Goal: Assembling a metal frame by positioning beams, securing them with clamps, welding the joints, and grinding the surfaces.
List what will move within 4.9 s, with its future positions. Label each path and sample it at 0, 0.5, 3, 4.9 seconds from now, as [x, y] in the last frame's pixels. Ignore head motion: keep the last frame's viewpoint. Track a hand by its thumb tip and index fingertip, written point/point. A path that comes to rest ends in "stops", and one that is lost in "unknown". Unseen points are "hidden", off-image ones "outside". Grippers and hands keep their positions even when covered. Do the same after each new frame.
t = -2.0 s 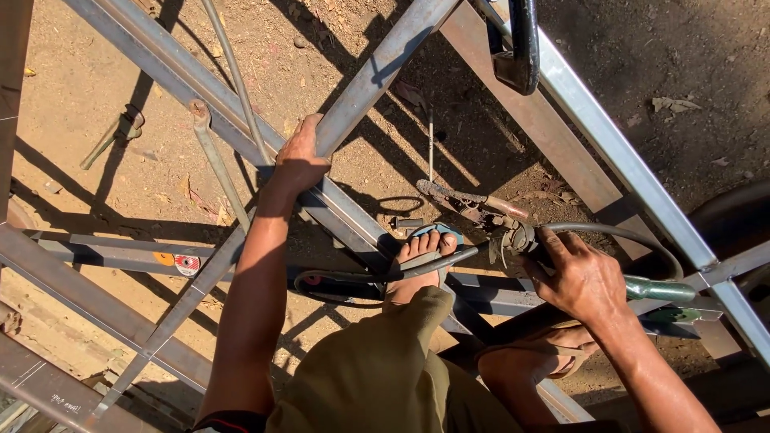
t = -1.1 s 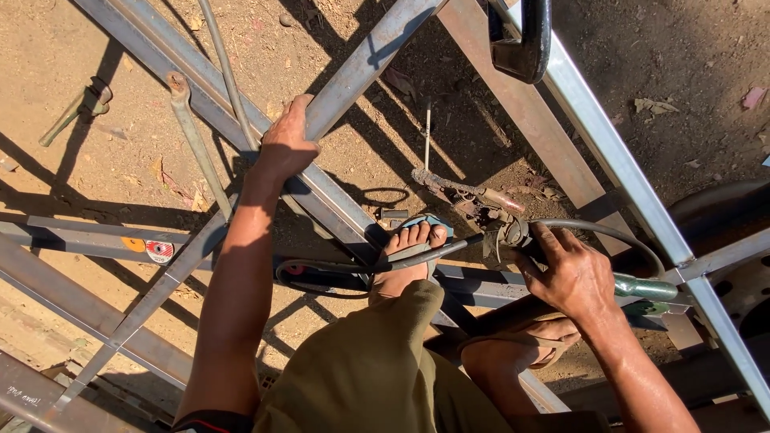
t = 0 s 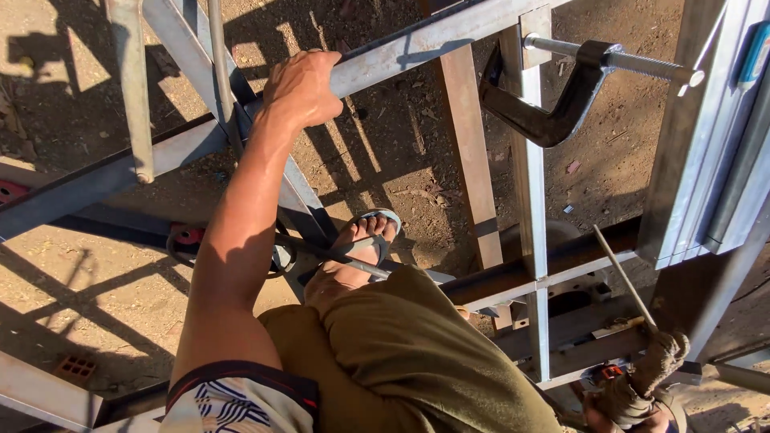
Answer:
welding electrode holder: [638, 385] [651, 368] [543, 263] [551, 234]
left hand: [319, 102]/[337, 65] [327, 97]/[337, 79] outside outside
right hand: [586, 405]/[594, 402] [604, 393]/[614, 388] [527, 273]/[525, 266] [560, 257]/[536, 241]

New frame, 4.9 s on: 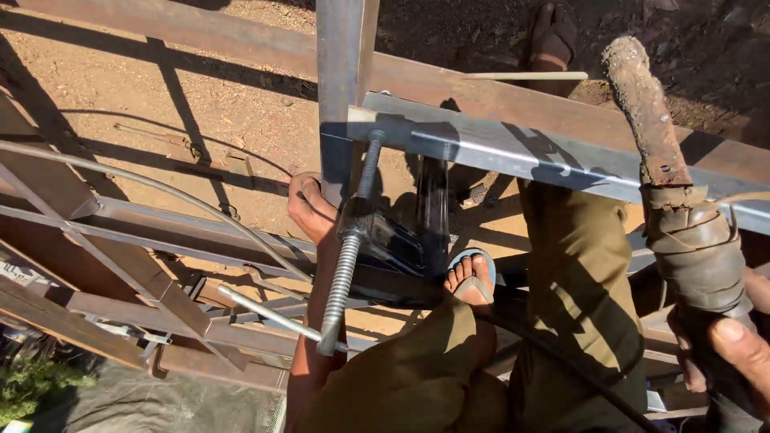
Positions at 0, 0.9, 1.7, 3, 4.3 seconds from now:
welding electrode holder: [692, 247] [543, 209] [512, 234] [707, 258] outside
left hand: [306, 181]/[321, 184] [303, 188]/[315, 186] [309, 188]/[321, 186] [338, 194]/[350, 189] [521, 422]/outside
right hand: [697, 305]/[675, 258] [578, 261]/[551, 226] [537, 295]/[535, 235] [642, 297]/[665, 301] outside

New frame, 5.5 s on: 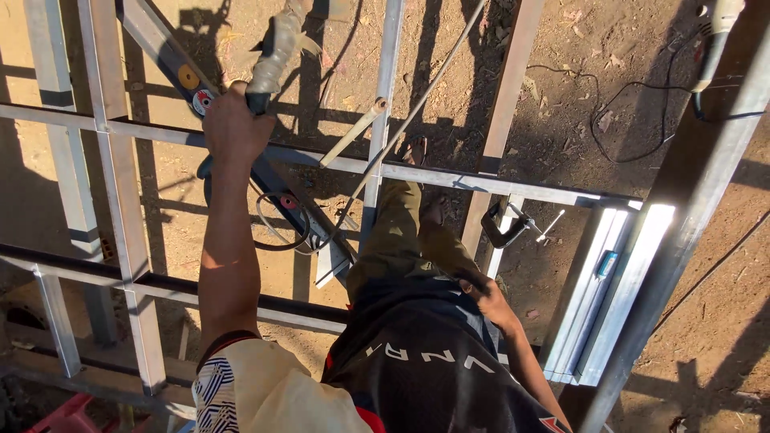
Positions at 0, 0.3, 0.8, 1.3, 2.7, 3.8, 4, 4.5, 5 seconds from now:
welding electrode holder: [272, 63] outside outside hidden hidden outside stops
flat metal grounding bar with cable: [353, 133] [353, 133] [353, 133] [353, 133] [363, 169] [348, 200] [373, 224] [377, 163] [377, 170]
left hand: [264, 116]/[249, 92] outside outside [320, 50]/[323, 41] [355, 170]/[356, 158] [349, 214]/[351, 216] [362, 234]/[366, 235] [371, 178]/[367, 168] [372, 187]/[363, 172]
right hand: [462, 281]/[456, 278] [463, 272]/[459, 262] [466, 282]/[468, 279] [463, 250]/[465, 250] [476, 304]/[477, 300] [482, 303]/[482, 297] [476, 299]/[473, 296] [471, 313]/[470, 308] [469, 306]/[470, 302]

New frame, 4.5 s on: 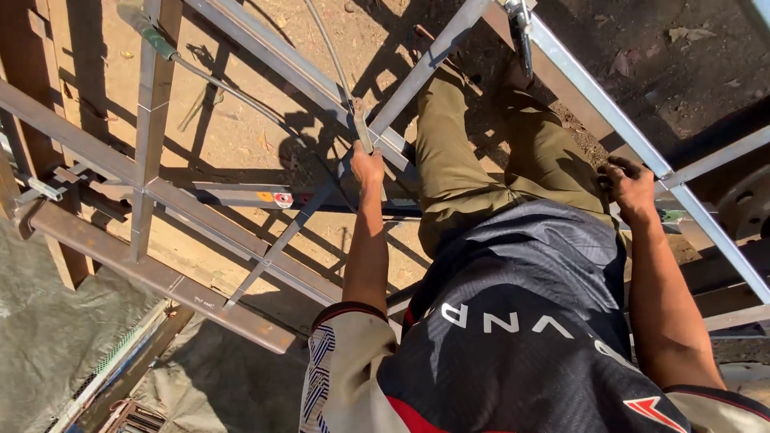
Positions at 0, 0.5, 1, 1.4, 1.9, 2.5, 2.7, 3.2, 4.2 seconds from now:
flat metal grounding bar with cable: [365, 136] [382, 132] [378, 132] [423, 164] hidden hidden hidden hidden hidden
galvanized rectangular steel tube: outside outside outside outside outside outside outside outside [660, 165]
left hand: [378, 150]/[367, 146] [395, 148]/[377, 145] [400, 144]/[377, 136] [430, 13]/outside outside outside outside outside outside
right hand: [604, 164]/[602, 156] [588, 162]/[592, 153] [600, 160]/[603, 150] [596, 189]/[594, 181] [559, 214]/[557, 206] [646, 162]/[646, 148] outside [703, 275]/[710, 252] [612, 241]/[638, 221]

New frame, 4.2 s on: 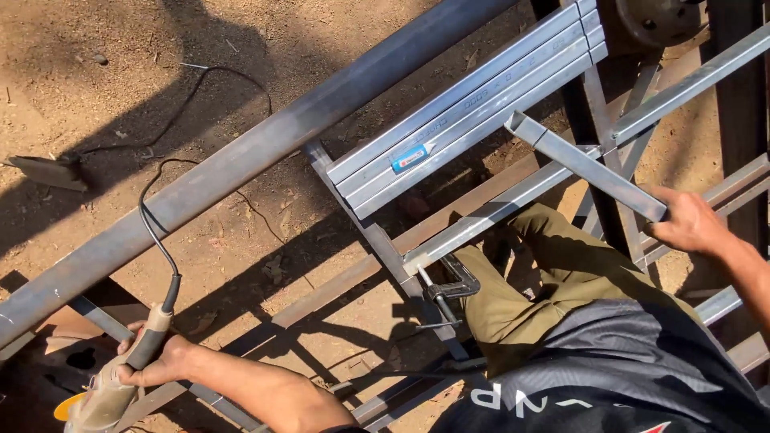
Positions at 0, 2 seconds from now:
galvanized rectangular steel tube: [590, 168] [465, 107]
angle grinder: [112, 388] [400, 302]
left hand: [154, 345]/[157, 337] [439, 373]/[383, 356]
right hand: [660, 228]/[644, 188] [462, 148]/[449, 124]

